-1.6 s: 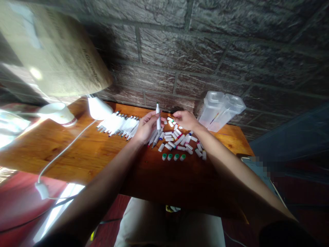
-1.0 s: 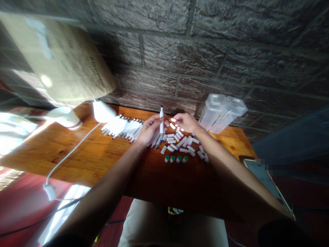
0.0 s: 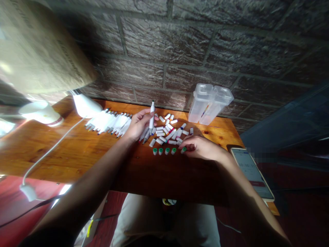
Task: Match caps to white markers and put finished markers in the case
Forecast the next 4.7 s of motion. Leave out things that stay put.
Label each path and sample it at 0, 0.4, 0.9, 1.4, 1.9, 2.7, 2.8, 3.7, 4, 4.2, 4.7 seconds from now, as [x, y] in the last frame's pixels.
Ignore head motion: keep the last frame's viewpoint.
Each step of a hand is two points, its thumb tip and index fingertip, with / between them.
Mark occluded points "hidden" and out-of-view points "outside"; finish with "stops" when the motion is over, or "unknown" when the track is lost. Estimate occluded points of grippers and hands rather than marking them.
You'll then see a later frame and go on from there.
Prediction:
white marker: [152, 116] [152, 116] [152, 115] [152, 115] [152, 115] [152, 115] [152, 116] [152, 116] [155, 119] [156, 119] [161, 122]
white cap with green top: hidden hidden hidden [185, 133] [185, 132] [186, 127] [186, 128] [185, 150] stops
left hand: [155, 114]/[155, 114] [155, 114]/[155, 113] [155, 114]/[155, 113] [155, 114]/[155, 113] [154, 114]/[155, 113] [154, 113]/[155, 113] [154, 114]/[155, 113] [154, 114]/[155, 113] [157, 116]/[158, 115] [158, 119]/[159, 115] [164, 128]/[161, 122]
right hand: [185, 153]/[180, 153] [183, 154]/[178, 151] [176, 155]/[177, 153] [187, 143]/[187, 141] [185, 135]/[183, 132] [186, 131]/[185, 126] [185, 132]/[185, 127] [187, 154]/[183, 151] [188, 153]/[183, 150] [187, 155]/[182, 152] [184, 155]/[181, 153]

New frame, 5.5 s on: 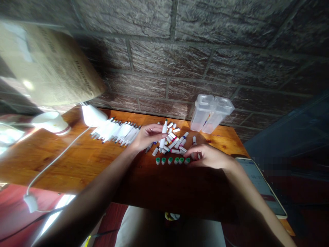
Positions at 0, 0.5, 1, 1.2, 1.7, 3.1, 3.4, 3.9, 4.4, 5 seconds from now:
white marker: [163, 135] [159, 130] [160, 129] [160, 130] [160, 129] [159, 128] stops
white cap with dark teal top: hidden [194, 150] [193, 150] [192, 150] [192, 152] [195, 161] stops
left hand: [167, 136]/[166, 131] [161, 127]/[161, 125] stops
right hand: [188, 165]/[185, 159] [192, 148]/[194, 153] unknown

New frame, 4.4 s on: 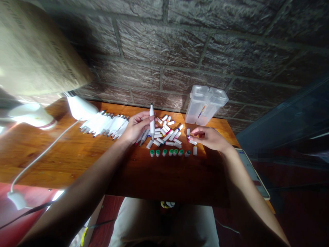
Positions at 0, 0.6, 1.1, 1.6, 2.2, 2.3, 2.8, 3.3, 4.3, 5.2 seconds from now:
white marker: [152, 119] [152, 119] [149, 118] [152, 121] [151, 119] [150, 119] [144, 115] stops
left hand: [154, 119]/[155, 116] [154, 118]/[154, 116] [151, 116]/[152, 114] [153, 118]/[154, 117] [153, 117]/[153, 116] [152, 117]/[152, 116] [145, 112]/[145, 110] stops
right hand: [189, 139]/[189, 136] [182, 134]/[172, 129] [184, 134]/[174, 130] [172, 137]/[166, 133] [176, 137]/[170, 135] [177, 136]/[171, 134] [174, 131]/[168, 128] [179, 131]/[175, 130] [182, 138]/[180, 130] [174, 139]/[173, 134]

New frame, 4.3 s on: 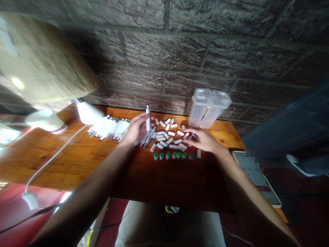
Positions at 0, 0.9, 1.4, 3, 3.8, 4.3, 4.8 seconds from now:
white marker: [149, 119] [149, 119] [149, 119] [152, 120] [158, 123] [147, 116] [145, 114]
left hand: [149, 116]/[149, 116] [150, 117]/[150, 116] [150, 117]/[149, 116] [153, 118]/[153, 116] [158, 123]/[157, 116] [147, 114]/[147, 111] [144, 113]/[145, 110]
right hand: [185, 140]/[183, 133] [178, 142]/[177, 137] [184, 132]/[182, 134] [180, 144]/[182, 144] [176, 146]/[177, 144] [164, 142]/[160, 143] [161, 145]/[160, 142]

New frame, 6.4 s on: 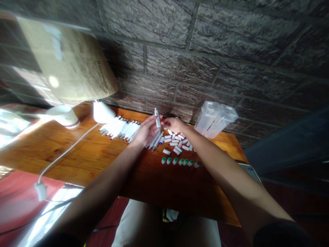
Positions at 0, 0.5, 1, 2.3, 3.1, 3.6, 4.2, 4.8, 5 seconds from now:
white marker: [157, 119] [157, 119] [158, 119] [158, 120] [156, 119] [158, 120] [170, 128] stops
white cap with yellow top: [164, 125] [185, 126] [195, 139] hidden hidden hidden hidden hidden hidden
white cap with pink top: [167, 152] [167, 152] [167, 152] [167, 152] [166, 153] [187, 142] hidden hidden hidden
left hand: [158, 119]/[158, 116] [158, 118]/[157, 115] [159, 119]/[158, 115] [158, 119]/[158, 115] [156, 118]/[156, 114] [159, 119]/[158, 116] [171, 130]/[170, 122] stops
right hand: [164, 126]/[164, 125] [185, 130]/[181, 128] [196, 141]/[194, 139] [203, 155]/[201, 152] [166, 154]/[164, 151] [187, 144]/[187, 147] [197, 168]/[194, 162] [196, 167]/[193, 159] [193, 168]/[189, 159]

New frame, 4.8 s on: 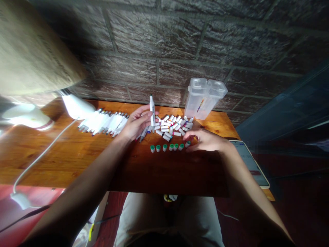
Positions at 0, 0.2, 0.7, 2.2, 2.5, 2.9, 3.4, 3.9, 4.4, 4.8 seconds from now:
white cap with green top: [176, 147] [176, 147] [176, 147] [176, 147] [176, 147] [176, 145] [175, 144] [183, 136] [183, 138] [182, 139]
white cap with green top: [171, 148] [171, 148] [171, 148] [171, 148] [171, 148] [171, 147] [171, 146] [179, 137] [179, 140] [178, 140]
right hand: [186, 151]/[183, 143] [183, 152]/[179, 143] [182, 153]/[178, 146] [181, 150]/[176, 145] [173, 151]/[170, 145] [171, 151]/[169, 147] [172, 149]/[169, 146] [180, 140]/[176, 137] [179, 142]/[176, 138] [182, 138]/[179, 135]

